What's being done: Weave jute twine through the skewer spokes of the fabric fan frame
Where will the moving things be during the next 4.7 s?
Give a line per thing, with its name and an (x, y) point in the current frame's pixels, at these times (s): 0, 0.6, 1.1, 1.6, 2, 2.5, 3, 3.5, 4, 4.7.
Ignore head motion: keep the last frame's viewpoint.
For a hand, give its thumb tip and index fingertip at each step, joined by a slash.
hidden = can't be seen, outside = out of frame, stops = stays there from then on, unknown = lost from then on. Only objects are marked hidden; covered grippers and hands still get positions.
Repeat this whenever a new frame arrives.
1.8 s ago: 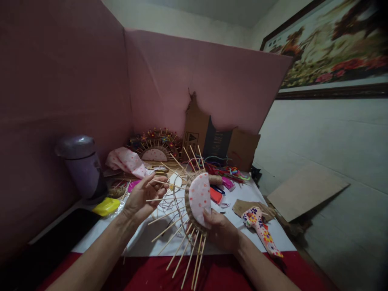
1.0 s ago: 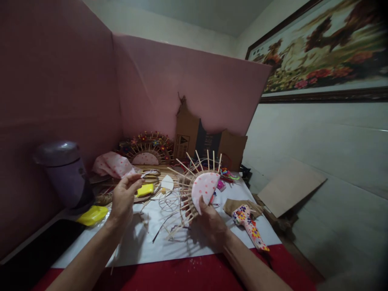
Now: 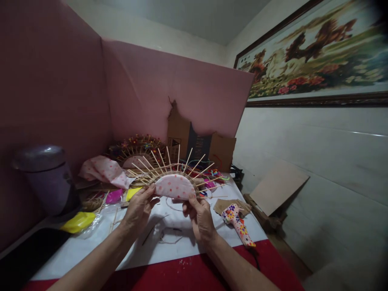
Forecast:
polka-dot fabric fan frame with skewer spokes: (174, 184) (146, 188) (144, 194) (144, 197) (146, 198) (141, 196) (141, 196) (139, 195) (129, 191) (129, 190)
loose jute twine strand: (172, 229) (182, 208) (176, 215) (174, 215) (174, 212) (174, 214) (173, 212) (172, 212) (170, 213) (170, 218)
left hand: (158, 186)/(158, 185) (153, 193)/(151, 189) (152, 202)/(153, 196) (154, 202)/(158, 198) (155, 202)/(159, 199) (151, 199)/(157, 195) (148, 198)/(151, 194) (148, 197)/(150, 194) (142, 194)/(143, 190) (143, 194)/(145, 190)
right hand: (191, 192)/(187, 199) (193, 193)/(192, 185) (180, 207)/(180, 214) (179, 209)/(181, 216) (179, 207)/(180, 212) (180, 207)/(181, 214) (181, 205)/(183, 211) (177, 210)/(180, 217) (181, 209)/(179, 216) (176, 223)/(177, 232)

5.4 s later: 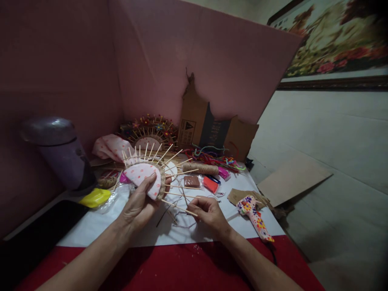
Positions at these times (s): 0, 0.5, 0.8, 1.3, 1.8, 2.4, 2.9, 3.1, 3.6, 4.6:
polka-dot fabric fan frame with skewer spokes: (146, 176) (136, 174) (140, 173) (143, 174) (151, 176) (156, 177) (151, 175) (157, 176) (171, 186) (165, 181)
loose jute twine strand: (183, 204) (181, 204) (182, 200) (183, 199) (185, 200) (190, 200) (196, 199) (199, 203) (196, 213) (198, 210)
left hand: (158, 178)/(159, 173) (152, 174)/(152, 169) (156, 175)/(159, 172) (157, 175)/(162, 173) (166, 183)/(167, 178) (163, 175)/(180, 179) (166, 177)/(171, 181) (173, 181)/(176, 188) (184, 194)/(183, 194) (178, 187)/(177, 190)
right hand: (188, 204)/(190, 215) (183, 212)/(182, 219) (190, 202)/(188, 210) (194, 196)/(196, 205) (190, 200)/(190, 207) (189, 203)/(186, 210) (206, 185)/(198, 186) (227, 177)/(221, 175) (197, 198)/(193, 192) (205, 195)/(197, 195)

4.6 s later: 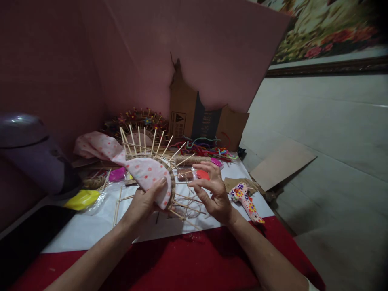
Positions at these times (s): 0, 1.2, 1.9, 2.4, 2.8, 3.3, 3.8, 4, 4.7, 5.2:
polka-dot fabric fan frame with skewer spokes: (154, 176) (171, 193) (173, 193) (172, 193) (169, 190) (165, 186) (161, 182) (159, 181) (168, 188) (173, 194)
loose jute twine strand: (190, 202) (194, 214) (191, 208) (192, 210) (190, 209) (188, 208) (188, 207) (187, 207) (191, 205) (193, 208)
left hand: (168, 182)/(168, 184) (183, 195)/(184, 198) (184, 198)/(182, 204) (184, 198)/(181, 206) (182, 194)/(181, 197) (177, 191)/(175, 195) (173, 187)/(172, 190) (172, 185)/(171, 192) (180, 193)/(180, 196) (183, 199)/(182, 206)
right hand: (196, 187)/(188, 188) (195, 189)/(185, 182) (199, 185)/(189, 173) (198, 187)/(188, 173) (195, 187)/(189, 180) (192, 193)/(187, 190) (192, 192)/(190, 194) (190, 196)/(184, 195) (194, 187)/(187, 182) (197, 184)/(190, 176)

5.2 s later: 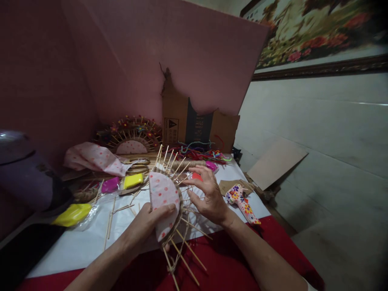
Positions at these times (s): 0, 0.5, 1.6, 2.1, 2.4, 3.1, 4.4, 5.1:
polka-dot fabric fan frame with skewer spokes: (167, 202) (165, 200) (176, 213) (179, 216) (179, 217) (179, 216) (170, 202) (169, 200)
loose jute twine strand: (188, 215) (187, 213) (193, 219) (196, 218) (197, 219) (196, 218) (192, 206) (191, 203)
left hand: (177, 207)/(177, 214) (176, 205)/(175, 213) (184, 216)/(183, 224) (186, 222)/(187, 228) (185, 222)/(189, 226) (185, 222)/(187, 227) (176, 207)/(178, 217) (176, 207)/(179, 216)
right hand: (192, 190)/(184, 183) (198, 191)/(189, 195) (194, 188)/(184, 182) (197, 183)/(186, 176) (197, 185)/(184, 178) (201, 183)/(188, 178) (203, 180)/(192, 188) (202, 180)/(193, 188)

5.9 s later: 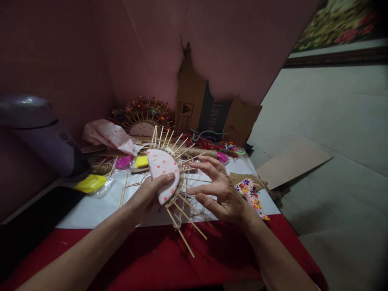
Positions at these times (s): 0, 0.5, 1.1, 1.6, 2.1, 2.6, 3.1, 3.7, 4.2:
polka-dot fabric fan frame with skewer spokes: (167, 172) (165, 172) (167, 173) (171, 176) (158, 166) (141, 160) (145, 161) (138, 159) (136, 159)
loose jute twine strand: (185, 196) (191, 194) (193, 194) (195, 195) (191, 191) (186, 193) (189, 193) (188, 190) (187, 188)
left hand: (175, 176)/(177, 183) (172, 173)/(175, 185) (177, 176)/(178, 181) (183, 181)/(182, 178) (170, 172)/(172, 174) (156, 160)/(159, 165) (159, 163)/(162, 166) (157, 161)/(160, 164) (156, 160)/(158, 163)
right hand: (197, 197)/(188, 195) (197, 192)/(191, 194) (199, 184)/(194, 185) (199, 180)/(194, 178) (205, 176)/(202, 176) (213, 169)/(206, 173) (189, 197)/(190, 165) (193, 186)/(191, 184) (194, 177)/(191, 186)

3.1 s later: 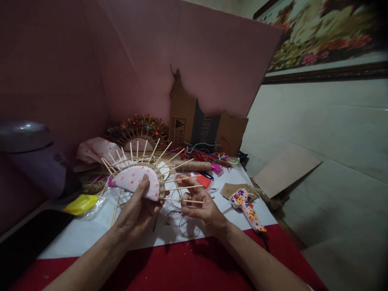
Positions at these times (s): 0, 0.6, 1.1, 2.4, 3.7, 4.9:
polka-dot fabric fan frame with skewer spokes: (139, 178) (132, 176) (130, 176) (154, 190) (182, 200) (172, 212)
loose jute twine strand: (182, 209) (182, 205) (180, 203) (199, 192) (212, 175) (174, 173)
left hand: (153, 179)/(156, 182) (150, 177)/(154, 180) (149, 177)/(152, 179) (171, 198)/(183, 216) (163, 200)/(175, 187) (177, 175)/(181, 174)
right hand: (182, 213)/(183, 179) (186, 201)/(185, 199) (188, 191)/(186, 201) (180, 198)/(175, 199) (185, 198)/(182, 201) (182, 207)/(179, 199)

